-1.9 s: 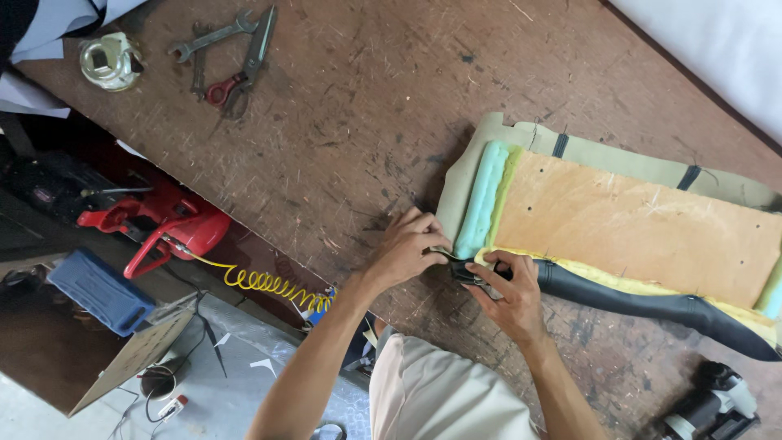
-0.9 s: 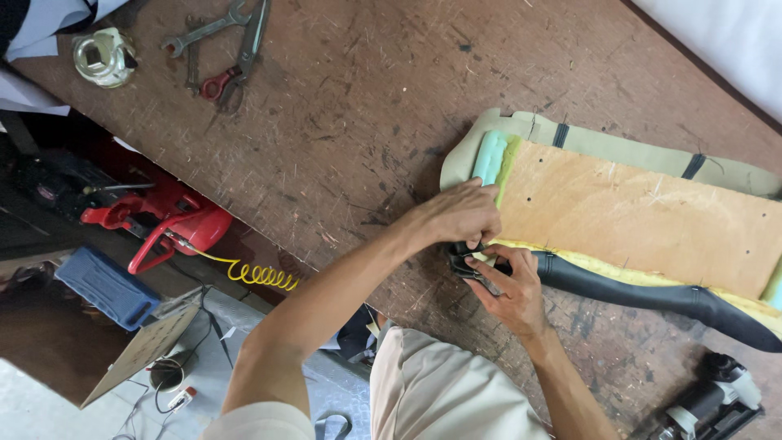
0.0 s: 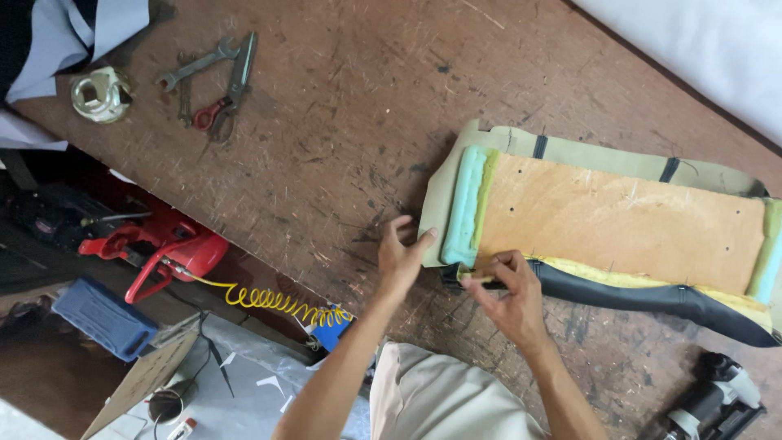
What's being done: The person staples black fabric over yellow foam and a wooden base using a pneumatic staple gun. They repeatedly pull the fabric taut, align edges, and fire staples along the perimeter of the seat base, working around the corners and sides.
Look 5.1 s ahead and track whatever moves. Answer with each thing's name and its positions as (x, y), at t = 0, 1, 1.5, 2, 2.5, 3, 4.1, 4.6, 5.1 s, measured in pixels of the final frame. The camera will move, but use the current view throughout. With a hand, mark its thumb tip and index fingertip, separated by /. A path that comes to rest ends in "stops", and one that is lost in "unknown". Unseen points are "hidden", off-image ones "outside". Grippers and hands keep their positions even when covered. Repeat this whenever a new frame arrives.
wooden seat base with foam and black cover: (615, 227) (622, 235) (627, 232) (571, 144) (593, 183) outside (673, 227) (632, 213) (650, 222)
left hand: (434, 235)/(405, 216) (544, 205)/(526, 167) (544, 216)/(518, 180) (486, 216)/(451, 196) (515, 338)/(519, 332) outside (622, 389)/(647, 386) (617, 386)/(626, 376) (610, 392)/(628, 385)
right hand: (467, 283)/(479, 273) (471, 294)/(479, 290) (476, 293)/(499, 289) (550, 296)/(564, 267) (532, 336)/(563, 302) outside (670, 377)/(682, 355) (636, 365)/(649, 346) (640, 368)/(652, 347)

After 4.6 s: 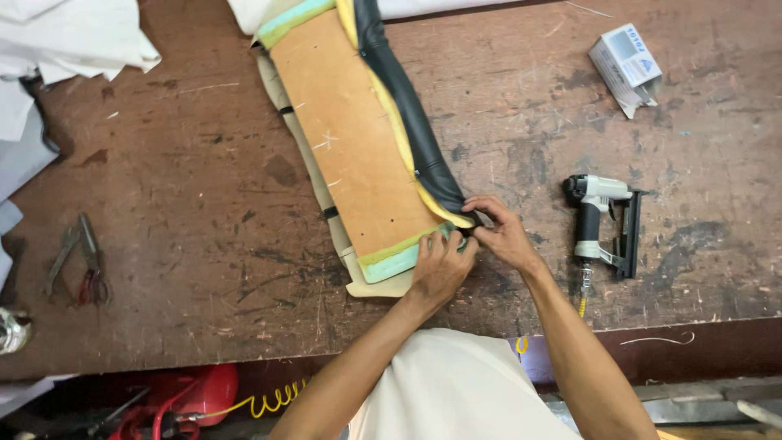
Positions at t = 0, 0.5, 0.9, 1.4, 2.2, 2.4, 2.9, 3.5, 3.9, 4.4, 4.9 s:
gray and black pneumatic staple gun: (602, 221) (602, 221) (602, 221) (602, 221) (602, 221) (602, 221) (612, 223) (610, 211) (552, 276) (487, 272) (477, 264)
left hand: (464, 255)/(464, 243) (464, 264)/(471, 248) (469, 266)/(462, 253) (459, 244)/(452, 248) (445, 241)/(436, 241) (442, 240)/(436, 240) (446, 240)/(441, 239) (453, 241)/(431, 223) (443, 238)/(429, 227) (444, 237)/(433, 217) (431, 243)/(431, 220)
right hand: (473, 229)/(464, 208) (474, 228)/(465, 208) (476, 231)/(466, 209) (475, 230)/(469, 207) (465, 228)/(466, 206) (480, 237)/(483, 205) (612, 217)/(650, 203) (590, 220)/(628, 195) (542, 300)/(541, 265) (482, 297)/(480, 275) (475, 291)/(472, 278)

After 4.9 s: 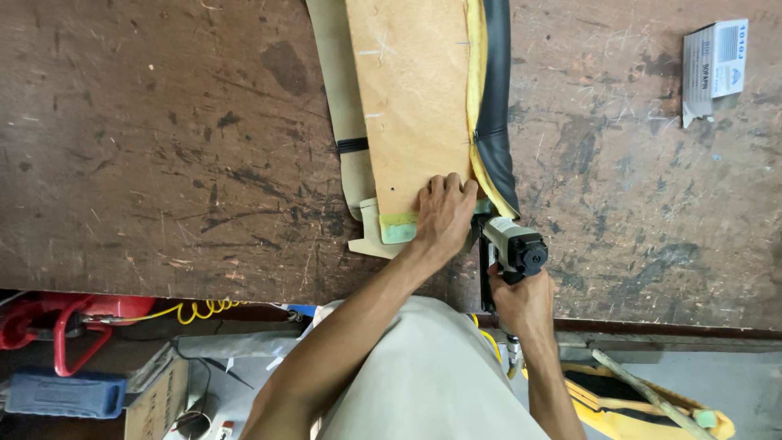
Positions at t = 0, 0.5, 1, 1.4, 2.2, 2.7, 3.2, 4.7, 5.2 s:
wooden seat base with foam and black cover: (422, 55) (417, 51) (416, 54) (413, 57) (420, 61) (425, 61) (429, 63) (444, 14) (419, 50)
gray and black pneumatic staple gun: (511, 254) (508, 261) (512, 270) (587, 276) (585, 238) (594, 250) stops
left hand: (458, 213)/(467, 189) (465, 211)/(466, 183) (460, 209)/(464, 191) (364, 245)/(343, 231) (438, 282)/(431, 262) (428, 278)/(398, 241) (469, 254)/(481, 239) (527, 200)/(522, 186) (475, 207)/(473, 199)
right hand: (499, 280)/(497, 264) (495, 288)/(491, 264) (497, 295)/(499, 271) (569, 290)/(582, 279) (556, 222)/(612, 213) (552, 246)/(570, 232) (502, 241)/(507, 219) (528, 222)/(534, 192) (489, 232)/(494, 202)

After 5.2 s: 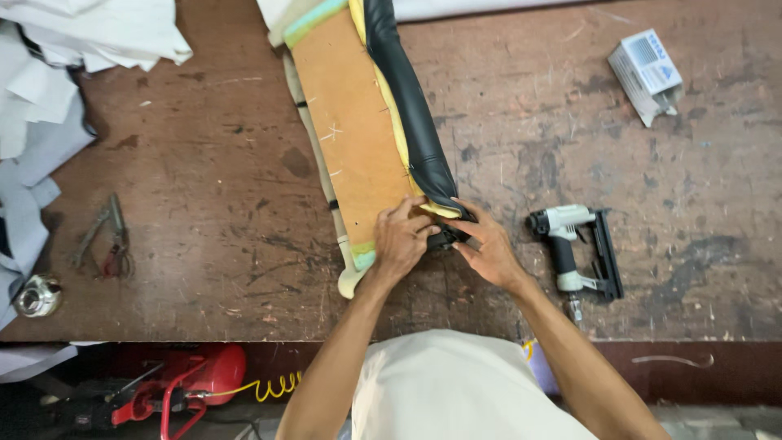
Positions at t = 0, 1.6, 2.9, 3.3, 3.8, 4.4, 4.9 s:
wooden seat base with foam and black cover: (367, 125) (368, 96) (345, 108) (374, 120) stops
gray and black pneumatic staple gun: (575, 249) (482, 258) hidden (495, 265) (495, 261) (488, 251) (488, 248)
left hand: (436, 227)/(434, 221) (437, 215)/(437, 209) (450, 224)/(459, 208) (454, 226)/(454, 227) (444, 223)/(441, 204) (448, 218)/(449, 205) (445, 212)/(447, 205)
right hand: (456, 246)/(444, 216) (482, 285)/(490, 283) unknown

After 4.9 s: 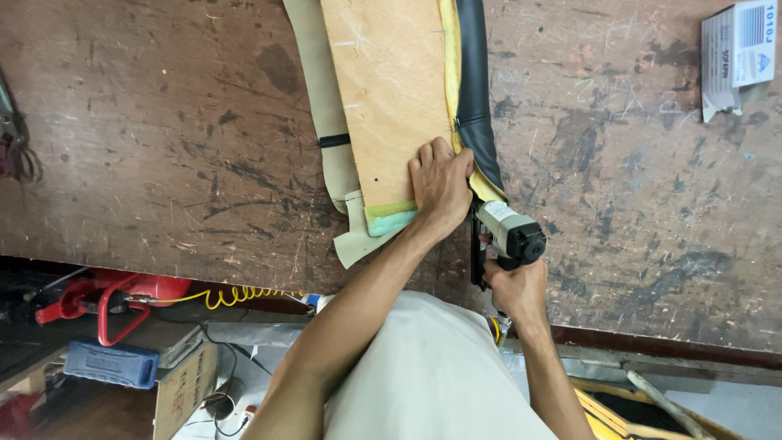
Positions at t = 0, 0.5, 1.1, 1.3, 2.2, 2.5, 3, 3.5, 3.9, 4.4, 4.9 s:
wooden seat base with foam and black cover: (397, 43) (400, 45) (388, 47) (388, 48) (381, 40) (382, 42) (383, 45) (386, 37) (386, 38) (391, 39) (395, 41)
gray and black pneumatic staple gun: (507, 240) (503, 236) (516, 256) (575, 256) (580, 221) (585, 214) (558, 258) (493, 254) (494, 232) (479, 240) (470, 232)
left hand: (461, 180)/(466, 172) (461, 174)/(466, 173) (407, 224)/(394, 209) (377, 242)/(370, 228) (367, 210)/(362, 210) (384, 225)/(376, 217) (417, 218)/(406, 212) (425, 202)/(416, 200) (428, 201)/(421, 200) stops
right hand: (491, 263)/(489, 235) (490, 259)/(487, 241) (502, 281)/(505, 249) (554, 286)/(568, 255) (543, 221)/(601, 207) (561, 230)/(599, 215) (543, 278)/(550, 273) (481, 281)/(493, 268) (483, 257)/(486, 254) (472, 268)/(471, 244) (458, 260)/(457, 247)

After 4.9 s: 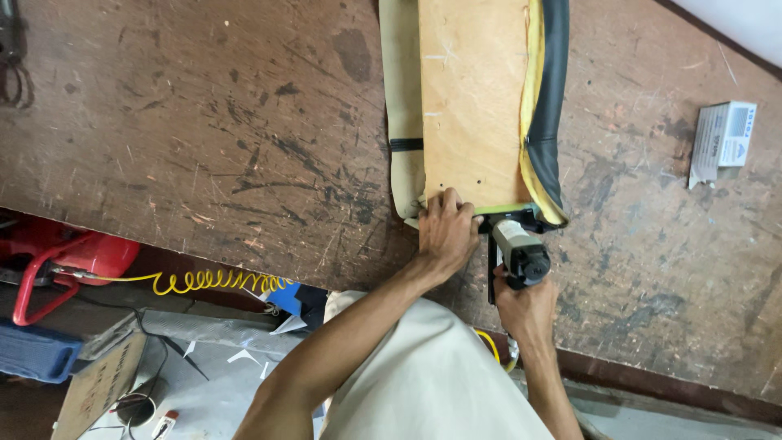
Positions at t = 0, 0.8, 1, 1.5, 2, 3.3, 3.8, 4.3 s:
gray and black pneumatic staple gun: (518, 254) (514, 260) (507, 266) (491, 260) (488, 264) (468, 264) (453, 264) (446, 265)
left hand: (480, 221)/(469, 218) (447, 220)/(432, 224) (447, 220)/(431, 225) (446, 223)/(431, 227) (434, 219)/(422, 217) (418, 217)/(407, 219) (422, 216)/(412, 218) (422, 218)/(417, 220)
right hand: (502, 278)/(503, 266) (499, 285)/(497, 268) (491, 291)/(490, 268) (478, 284)/(476, 271) (471, 290)/(471, 268) (451, 287)/(451, 270) (439, 288)/(439, 264) (434, 290)/(435, 270)

